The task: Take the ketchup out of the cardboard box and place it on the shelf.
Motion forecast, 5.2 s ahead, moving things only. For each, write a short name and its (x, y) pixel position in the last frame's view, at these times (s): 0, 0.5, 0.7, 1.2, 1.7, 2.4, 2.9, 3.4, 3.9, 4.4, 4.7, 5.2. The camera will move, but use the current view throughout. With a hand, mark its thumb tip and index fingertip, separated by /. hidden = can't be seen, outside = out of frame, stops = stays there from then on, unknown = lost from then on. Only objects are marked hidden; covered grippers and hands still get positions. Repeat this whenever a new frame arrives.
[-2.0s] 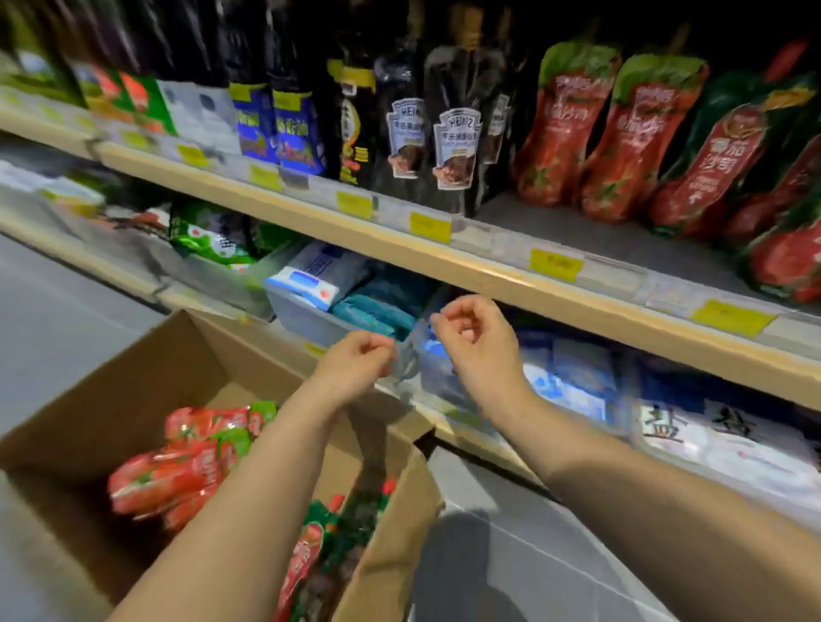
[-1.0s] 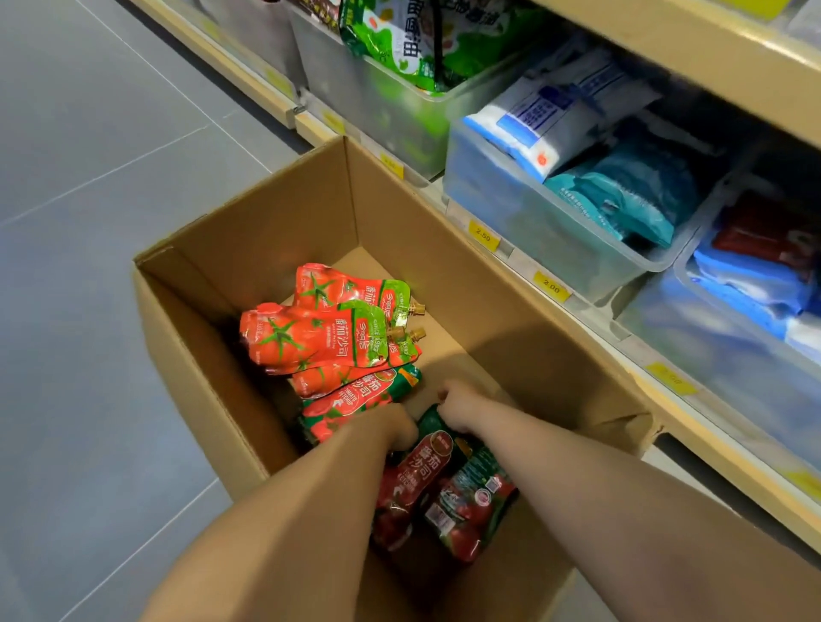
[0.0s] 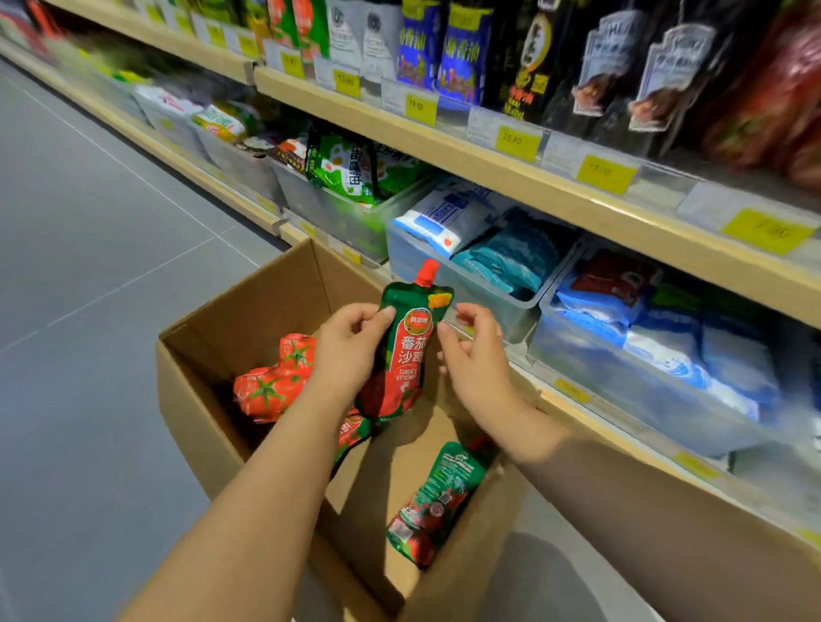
dark green ketchup pouch: (404, 349) (618, 244) (750, 211) outside outside outside outside outside stops
red ketchup pouch with light green top: (272, 390) (272, 390) (272, 390) (272, 390) (272, 390) (272, 390) (272, 390) (272, 390) (272, 390) (290, 375) (302, 360) (409, 334)
left hand: (392, 308)/(392, 322) (615, 159)/(618, 181) (793, 121)/(788, 141) outside outside outside outside (572, 245)/(591, 234) (356, 369)/(358, 374) (312, 377)/(307, 371) (320, 384)/(292, 347) (399, 348)/(398, 350)
right hand: (441, 318)/(445, 305) (652, 245)/(630, 263) (809, 213)/(773, 241) outside outside outside outside (659, 241)/(702, 235) (395, 354)/(395, 347) (347, 398)/(346, 394) (349, 368)/(343, 366) (437, 287)/(429, 289)

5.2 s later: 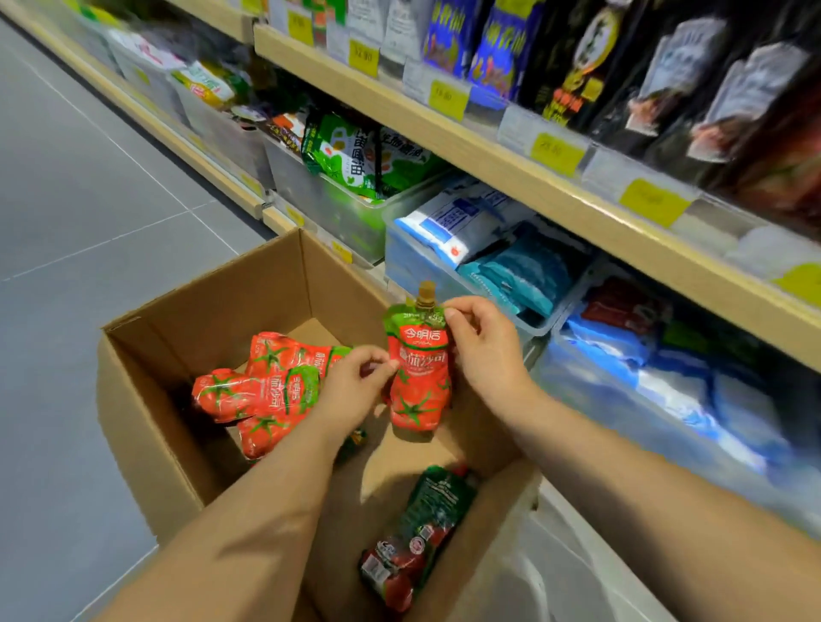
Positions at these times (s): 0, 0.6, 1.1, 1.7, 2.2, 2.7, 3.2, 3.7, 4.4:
red ketchup pouch with light green top: (419, 364) (736, 306) outside outside outside outside outside stops
left hand: (394, 368)/(394, 371) (690, 263)/(694, 278) outside outside outside outside (541, 255)/(554, 225) (310, 380)/(307, 372) (296, 401)/(279, 397)
right hand: (447, 306)/(438, 308) (784, 302)/(780, 339) outside outside outside outside (650, 228)/(667, 226) (371, 350)/(367, 349) (318, 388)/(317, 392)

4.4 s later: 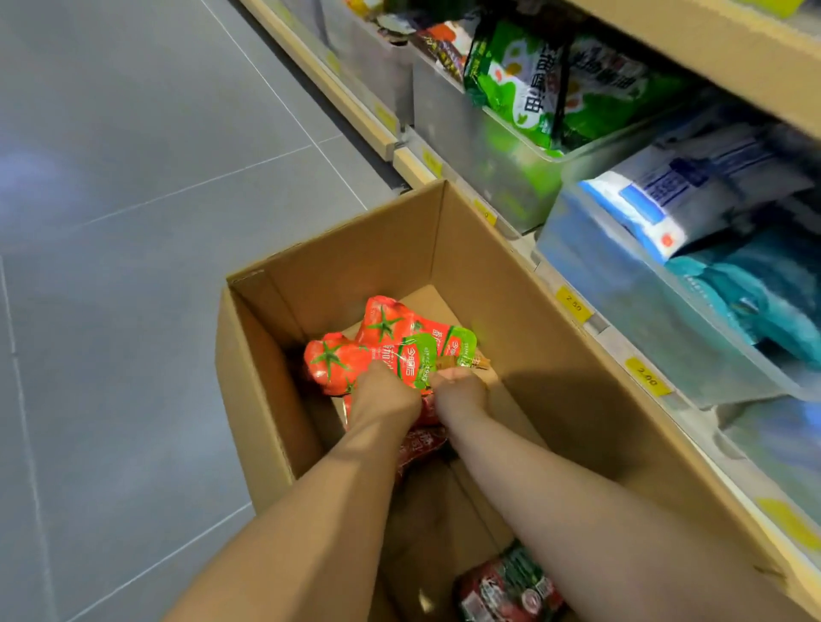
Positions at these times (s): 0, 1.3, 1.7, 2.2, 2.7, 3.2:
red ketchup pouch with light green top: (369, 362) outside hidden hidden hidden hidden
left hand: (408, 388)/(388, 375) outside unknown
right hand: (431, 374)/(430, 380) outside unknown

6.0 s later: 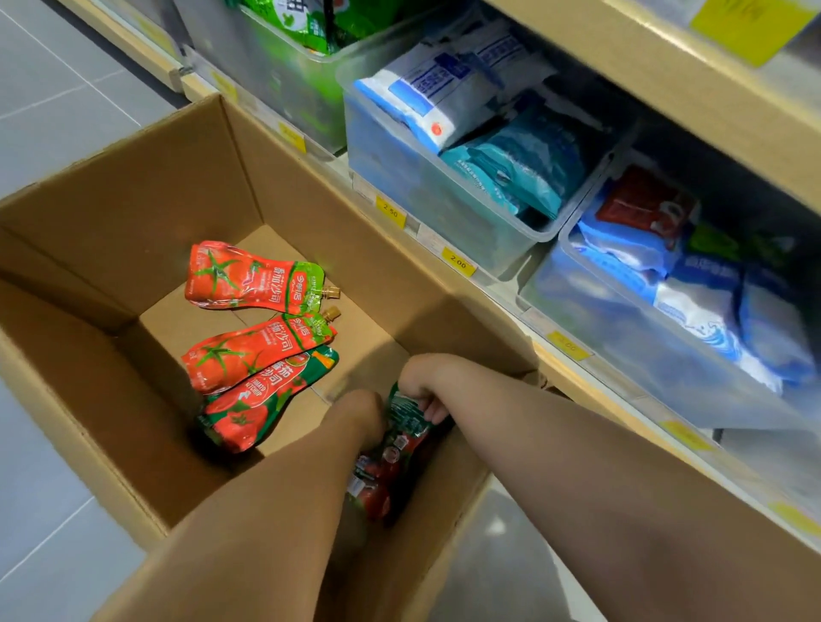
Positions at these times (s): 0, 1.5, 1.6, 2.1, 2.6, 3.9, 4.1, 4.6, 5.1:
dark green ketchup pouch: (391, 451) (764, 164) outside outside outside hidden hidden hidden hidden
dark green ketchup pouch: (263, 400) (263, 400) (263, 400) (263, 400) (263, 400) (263, 400) (263, 400) (283, 371) (291, 366)
left hand: (386, 418)/(377, 411) outside outside outside outside (489, 254)/(486, 245) (390, 238)/(398, 243) (287, 354)/(272, 352) (283, 362)/(277, 365)
right hand: (411, 388)/(414, 390) outside outside outside outside (615, 227)/(640, 227) (430, 254)/(432, 277) (323, 357)/(320, 368) (341, 357)/(330, 367)

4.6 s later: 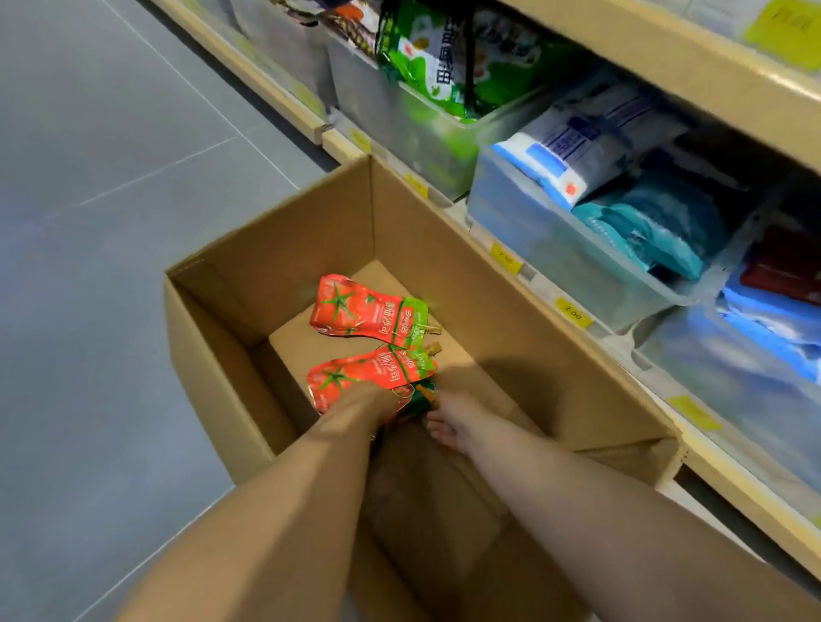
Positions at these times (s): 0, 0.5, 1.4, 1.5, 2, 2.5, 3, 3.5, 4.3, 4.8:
dark green ketchup pouch: (400, 405) (411, 402) outside outside hidden hidden hidden hidden hidden hidden
left hand: (398, 388)/(379, 383) (393, 394)/(384, 396) (710, 229)/(728, 243) (791, 224)/outside outside unknown
right hand: (429, 394)/(421, 403) (446, 396)/(439, 405) outside outside unknown

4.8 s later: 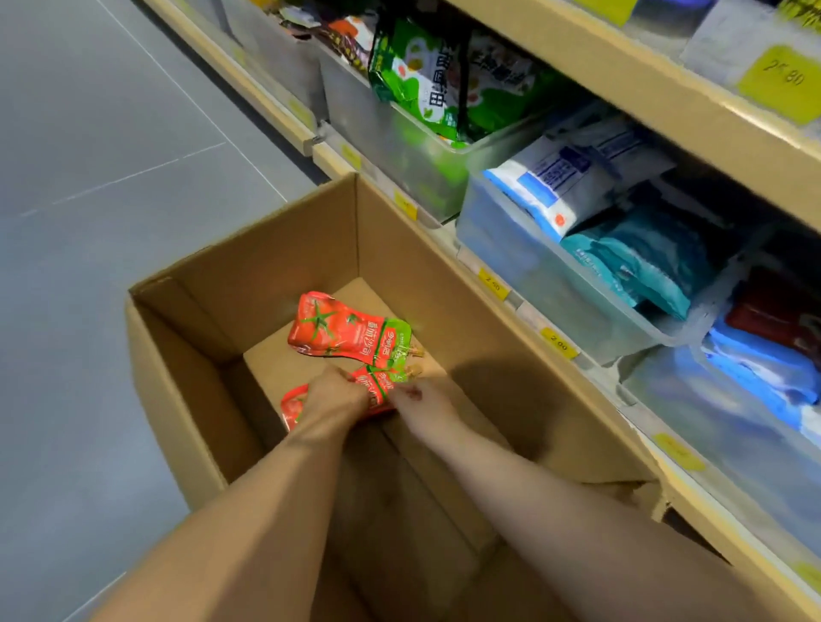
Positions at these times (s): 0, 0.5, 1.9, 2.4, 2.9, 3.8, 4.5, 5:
left hand: (360, 386)/(359, 388) (357, 393)/(340, 387) outside outside outside outside (412, 330)/(419, 317) (362, 373)/(355, 376)
right hand: (389, 388)/(387, 397) (380, 409)/(381, 408) outside outside outside outside (506, 309)/(517, 304) (401, 372)/(397, 374)

